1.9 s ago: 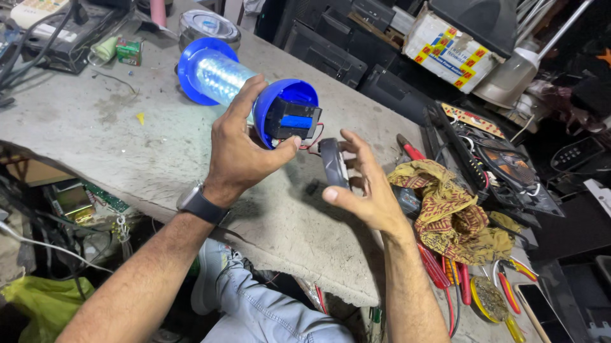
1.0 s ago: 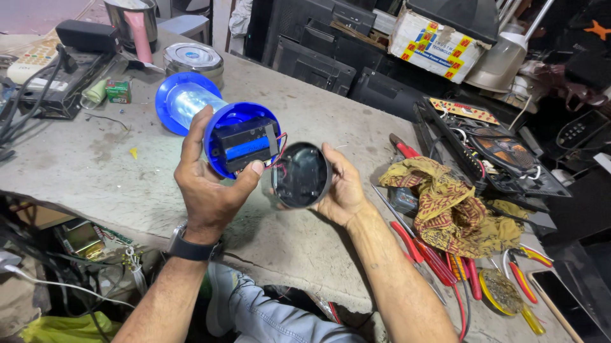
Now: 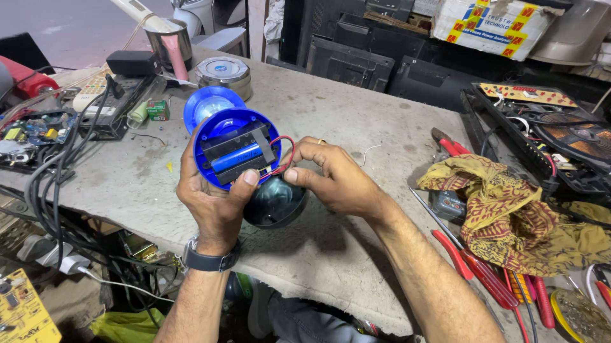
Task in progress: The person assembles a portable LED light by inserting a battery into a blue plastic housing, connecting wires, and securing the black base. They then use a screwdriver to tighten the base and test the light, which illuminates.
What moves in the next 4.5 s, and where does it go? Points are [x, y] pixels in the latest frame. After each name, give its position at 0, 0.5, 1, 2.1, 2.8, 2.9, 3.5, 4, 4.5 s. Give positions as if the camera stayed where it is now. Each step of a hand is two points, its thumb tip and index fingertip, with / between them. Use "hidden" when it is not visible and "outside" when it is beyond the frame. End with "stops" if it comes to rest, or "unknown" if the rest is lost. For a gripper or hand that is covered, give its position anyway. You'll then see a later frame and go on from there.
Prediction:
blue LED lantern housing: [227, 136] [206, 133] [195, 128] [185, 124] [174, 127] [172, 128] [173, 132] [175, 132] [191, 138]
round black base cover: [275, 200] [253, 192] [238, 190] [223, 190] [212, 193] [212, 193] [220, 192] [244, 185] [291, 191]
black holder with blue battery: [239, 155] [216, 154] [206, 150] [194, 150] [190, 155] [189, 155] [190, 154] [198, 147] [209, 154]
left hand: [251, 172]/[210, 125] [226, 170]/[190, 121] [218, 167]/[181, 120] [205, 167]/[173, 121] [197, 170]/[165, 120] [197, 171]/[165, 121] [194, 171]/[167, 122] [203, 166]/[170, 117] [214, 177]/[182, 124]
right hand: [285, 178]/[284, 173] [259, 165]/[264, 154] [250, 158]/[263, 130] [236, 159]/[231, 133] [236, 164]/[225, 133] [233, 165]/[221, 135] [236, 167]/[244, 134] [225, 206]/[270, 151] [271, 237]/[324, 156]

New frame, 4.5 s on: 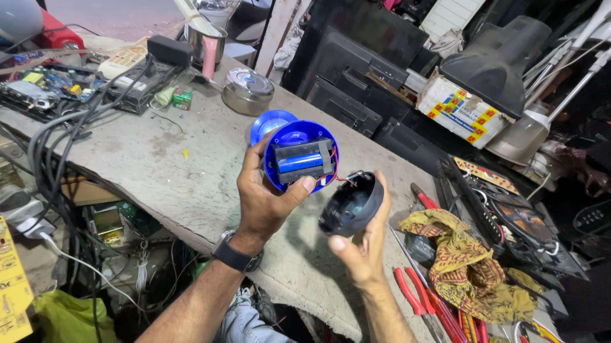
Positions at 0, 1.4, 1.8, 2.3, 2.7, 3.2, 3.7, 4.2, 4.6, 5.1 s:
blue LED lantern housing: [291, 145] [277, 151] [273, 147] [275, 148] [290, 150] [295, 158] [296, 157] [296, 157] [296, 158] [291, 154]
round black base cover: [351, 205] [329, 189] [358, 191] [352, 211] [308, 224] [310, 224] [309, 223] [306, 225] [306, 224] [302, 216]
black holder with blue battery: [303, 161] [300, 177] [298, 175] [293, 173] [296, 176] [298, 181] [297, 179] [298, 181] [298, 181] [292, 177]
left hand: [308, 181]/[280, 131] [308, 198]/[278, 137] [301, 194]/[270, 135] [296, 192]/[269, 136] [300, 194]/[278, 140] [303, 199]/[282, 147] [303, 196]/[281, 148] [304, 195]/[284, 148] [296, 193]/[282, 149] [282, 190]/[274, 147]
right hand: [337, 238]/[376, 183] [331, 223]/[349, 156] [347, 221]/[373, 152] [361, 235]/[360, 180] [361, 200]/[362, 172] [335, 181]/[334, 170] [333, 201]/[339, 180] [321, 210]/[345, 188] [303, 244]/[321, 198] [313, 225]/[340, 191]

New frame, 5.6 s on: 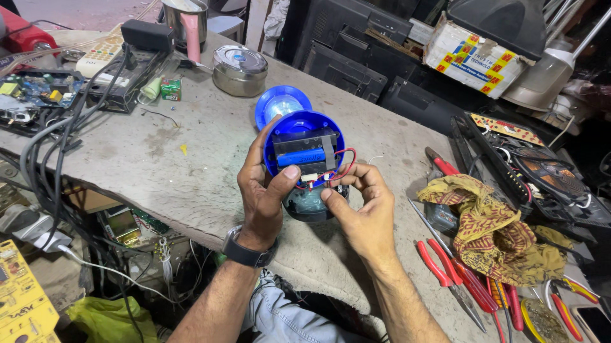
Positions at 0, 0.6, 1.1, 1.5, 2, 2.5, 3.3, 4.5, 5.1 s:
blue LED lantern housing: [296, 130] [295, 128] [295, 126] [296, 127] [294, 126] [304, 131] [324, 132] [325, 129] [317, 129]
round black base cover: [313, 201] [347, 169] [312, 207] [317, 202] [324, 202] [330, 211] [343, 200] [411, 168] [307, 255]
black holder with blue battery: [304, 155] [300, 154] [299, 152] [300, 153] [302, 153] [309, 164] [315, 243] [350, 224] [348, 223]
left hand: [291, 172]/[280, 122] [290, 170]/[278, 121] [290, 168]/[274, 121] [291, 169]/[277, 119] [315, 176]/[287, 118] [328, 184]/[297, 123] [337, 166]/[309, 114] [341, 162]/[314, 108] [330, 163]/[305, 108]
right hand: [326, 194]/[338, 172] [347, 177]/[351, 168] [342, 181]/[346, 173] [355, 171]/[361, 156] [328, 171]/[306, 119] [343, 179]/[326, 135] [309, 268]/[314, 241] [440, 198]/[444, 172] [354, 270]/[368, 248]

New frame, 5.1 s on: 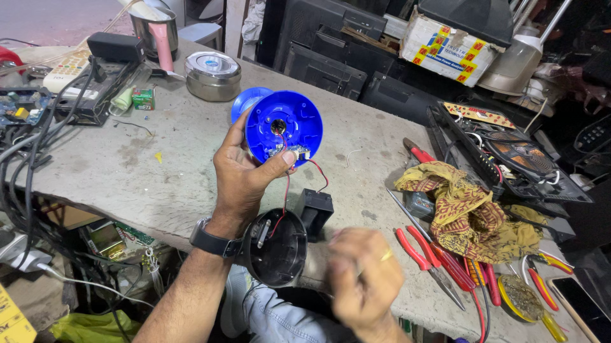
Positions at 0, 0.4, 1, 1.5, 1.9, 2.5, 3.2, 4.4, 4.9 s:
blue LED lantern housing: [277, 124] [269, 124] [264, 124] [257, 120] [251, 119] [253, 120] [249, 118] [267, 117] [269, 118]
round black base cover: [276, 247] [272, 241] [280, 239] [277, 237] [273, 237] [274, 235] [272, 232] [280, 223] [282, 222]
black holder with blue battery: [314, 212] [334, 213] [313, 137] [306, 139] [284, 140] [270, 139] [277, 134] [270, 140] [267, 139]
left hand: [291, 155]/[265, 105] [280, 157]/[257, 107] [288, 165]/[260, 106] [282, 159]/[251, 104] [278, 160]/[249, 103] [281, 163]/[250, 103] [281, 159]/[249, 100] [277, 159]/[251, 109] [275, 158]/[255, 112]
right hand: [320, 256]/[332, 234] [328, 217]/[335, 196] [306, 133]/[326, 97] [296, 134]/[337, 108] [300, 170]/[307, 126] [284, 162]/[261, 117] [300, 155]/[283, 118] [310, 134]/[310, 126] [301, 135]/[301, 125]

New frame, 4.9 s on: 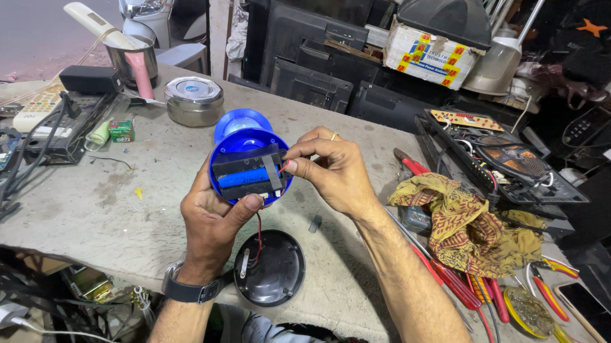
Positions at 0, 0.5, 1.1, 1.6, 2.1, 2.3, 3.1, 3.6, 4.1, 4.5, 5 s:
blue LED lantern housing: [248, 152] [243, 153] [232, 153] [229, 151] [235, 150] [234, 152] [243, 159] [262, 163] [317, 169] outside outside
round black base cover: [269, 268] [267, 265] [261, 269] [258, 265] [260, 261] [258, 266] [311, 258] [365, 171] [367, 144] outside outside
black holder with blue battery: [247, 175] [235, 172] [227, 176] [225, 176] [234, 177] [234, 178] [253, 182] [284, 182] [334, 162] outside outside
left hand: [257, 198]/[233, 146] [242, 193]/[226, 149] [239, 191]/[212, 147] [238, 190]/[211, 146] [246, 191]/[215, 147] [246, 191]/[214, 149] [260, 200]/[224, 152] [288, 201]/[254, 145] [366, 180]/[335, 123] outside/[379, 303] outside
right hand: [285, 167]/[284, 156] [279, 163]/[276, 152] [285, 191]/[273, 155] [297, 183]/[289, 167] [271, 174]/[271, 159] [271, 179]/[271, 158] [301, 301]/[319, 237] [388, 169]/[376, 138] [379, 128]/[402, 99] unknown

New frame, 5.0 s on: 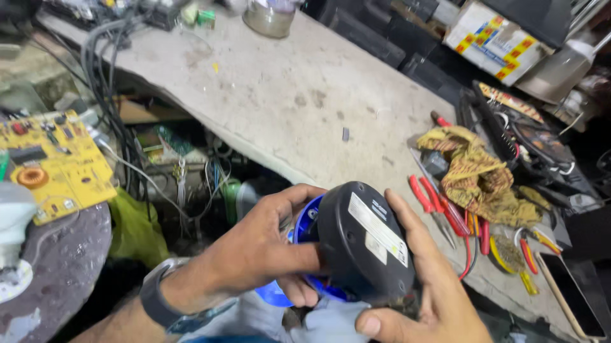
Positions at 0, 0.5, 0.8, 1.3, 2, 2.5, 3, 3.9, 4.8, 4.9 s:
blue LED lantern housing: [305, 243] [314, 276] [315, 272] [308, 266] [308, 269] [308, 266] [306, 266] [303, 264] [305, 262] [303, 259]
round black base cover: [366, 243] [354, 263] [354, 260] [354, 257] [373, 263] [364, 270] [362, 274] [350, 264] [355, 255] [355, 256]
black holder with blue battery: [354, 197] [338, 263] [337, 253] [335, 248] [342, 261] [339, 261] [337, 258] [328, 251] [334, 246] [331, 243]
left hand: [333, 257]/[341, 210] [337, 271]/[338, 254] [340, 259]/[342, 253] [331, 256]/[342, 250] [327, 278]/[348, 252] [324, 279]/[344, 252] [320, 272]/[343, 246] [321, 266]/[342, 245] [322, 254]/[341, 240] [321, 259]/[336, 230]
right hand: [366, 314]/[390, 201] [372, 286]/[361, 246] [363, 272]/[360, 243] [365, 267]/[361, 240] [366, 300]/[373, 234] [365, 250]/[357, 253] [359, 321]/[357, 235] [344, 306]/[362, 230] [362, 285]/[360, 230] [360, 285]/[359, 231]

